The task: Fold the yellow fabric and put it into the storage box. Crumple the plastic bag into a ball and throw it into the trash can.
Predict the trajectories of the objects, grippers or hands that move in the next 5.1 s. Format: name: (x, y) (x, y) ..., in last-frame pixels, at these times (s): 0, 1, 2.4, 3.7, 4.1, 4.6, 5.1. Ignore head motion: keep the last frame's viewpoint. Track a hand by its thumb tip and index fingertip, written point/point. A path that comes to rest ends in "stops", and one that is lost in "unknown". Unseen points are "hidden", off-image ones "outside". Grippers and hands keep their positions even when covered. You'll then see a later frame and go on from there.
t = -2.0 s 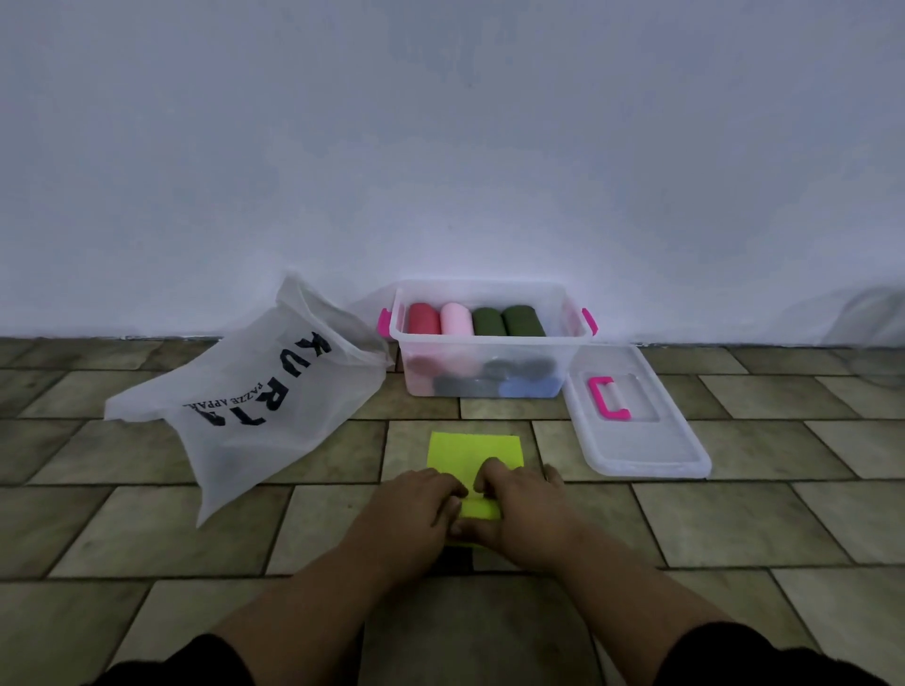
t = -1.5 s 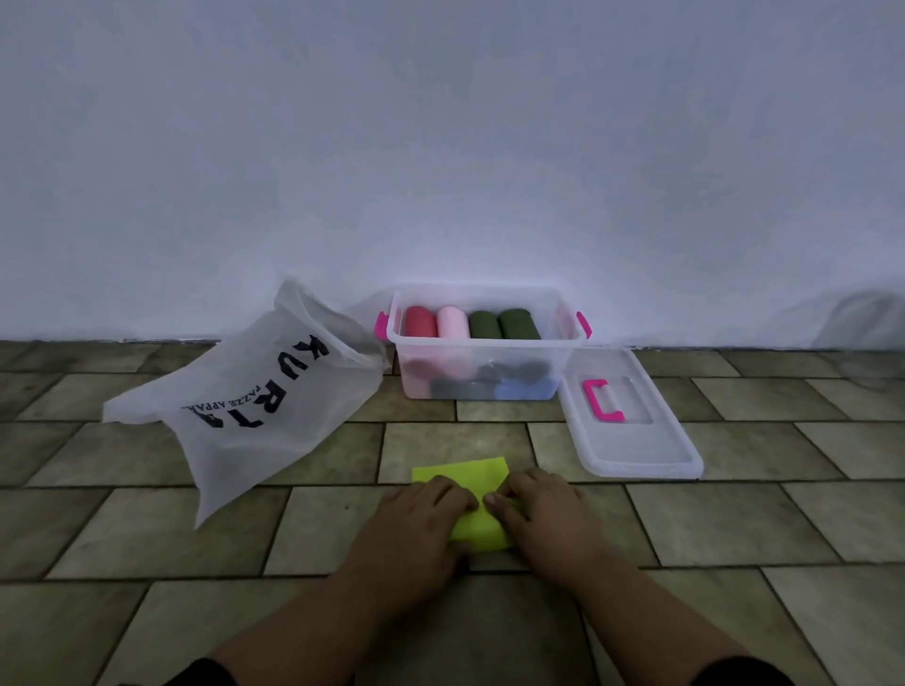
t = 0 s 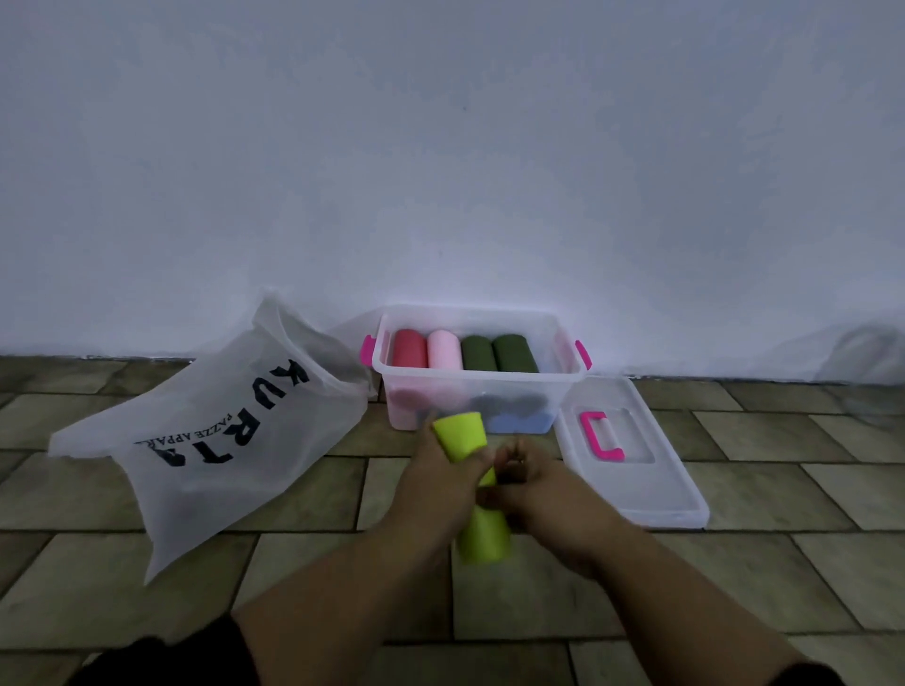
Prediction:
yellow fabric: (474, 488) (525, 336) (537, 351) stops
white plastic bag with black lettering: (219, 431) (219, 431) (219, 431) (266, 545) (438, 547) (493, 566) (537, 618)
left hand: (487, 442)/(450, 411) (482, 384)/(451, 343) (497, 402)/(466, 366) outside/(319, 579) outside/(470, 610) (412, 508)/(323, 480) (543, 645)/(529, 537)
right hand: (473, 502)/(489, 475) (542, 357)/(541, 359) (473, 371)/(462, 367) (331, 540)/(425, 429) (550, 604)/(566, 558) (594, 645)/(576, 562) outside/(608, 571)

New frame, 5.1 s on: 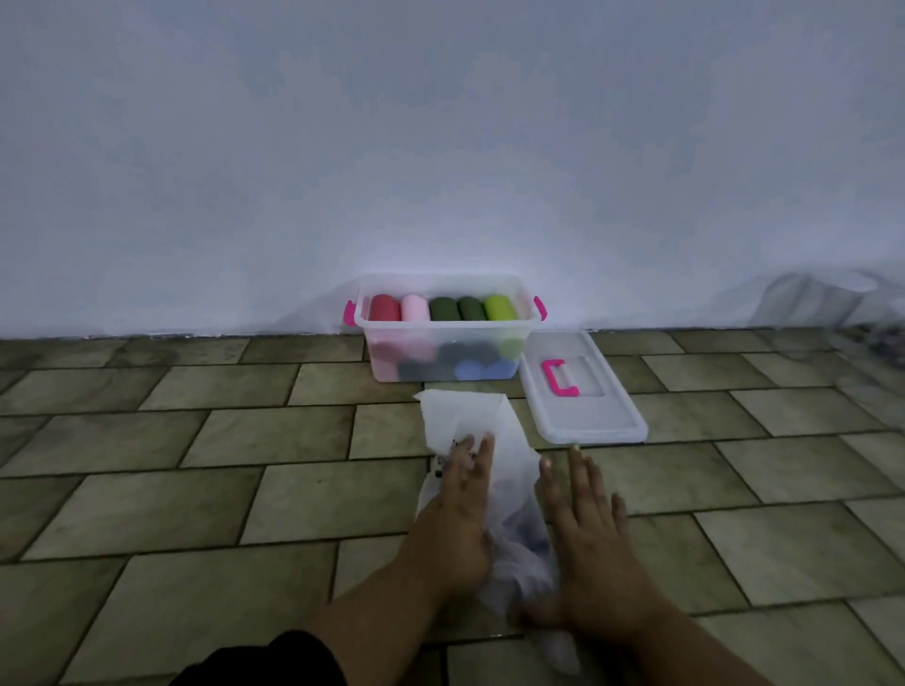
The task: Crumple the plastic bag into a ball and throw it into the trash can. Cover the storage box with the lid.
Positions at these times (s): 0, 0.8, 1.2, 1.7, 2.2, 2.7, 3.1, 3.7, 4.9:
white plastic bag with black lettering: (498, 502) (763, 573) (857, 642) outside outside outside outside hidden hidden
left hand: (502, 520)/(486, 435) (637, 568)/(632, 511) (689, 588)/(682, 542) outside outside outside outside outside outside/(703, 624)
right hand: (502, 604)/(549, 455) (758, 597)/(770, 567) (856, 673)/(880, 657) outside outside outside outside outside (770, 602)/(791, 546)

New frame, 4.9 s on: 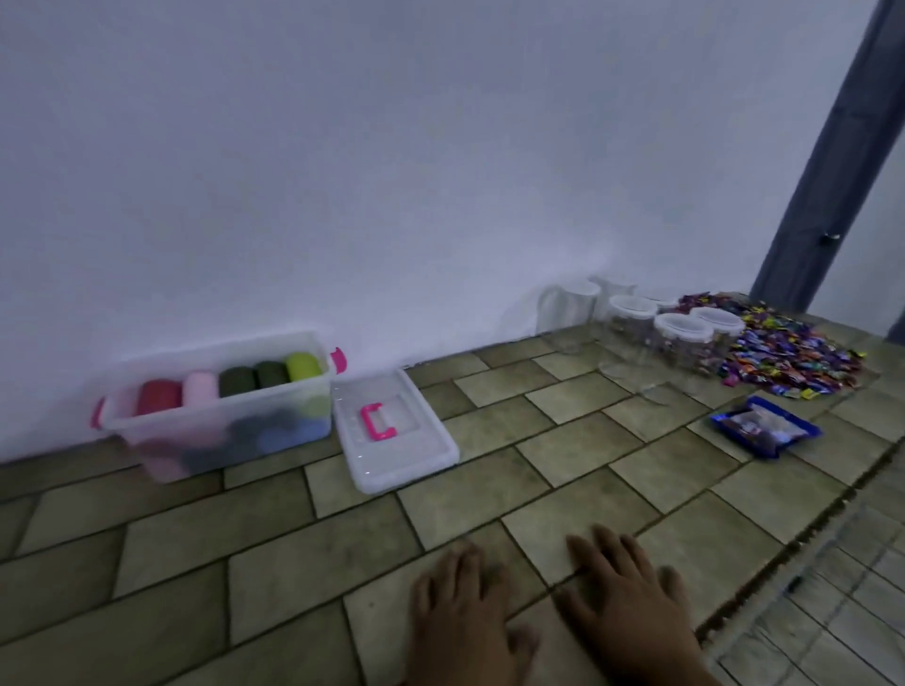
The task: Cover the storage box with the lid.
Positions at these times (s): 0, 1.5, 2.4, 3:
clear box lid with pink handle: (392, 426) (283, 338) (255, 383) (259, 388)
left hand: outside/(517, 626) (95, 431)/(86, 420) (165, 387)/(128, 385) (137, 375)/(86, 393)
right hand: (557, 582)/(571, 522) (328, 356)/(302, 338) (277, 366)/(293, 360) (315, 356)/(340, 352)

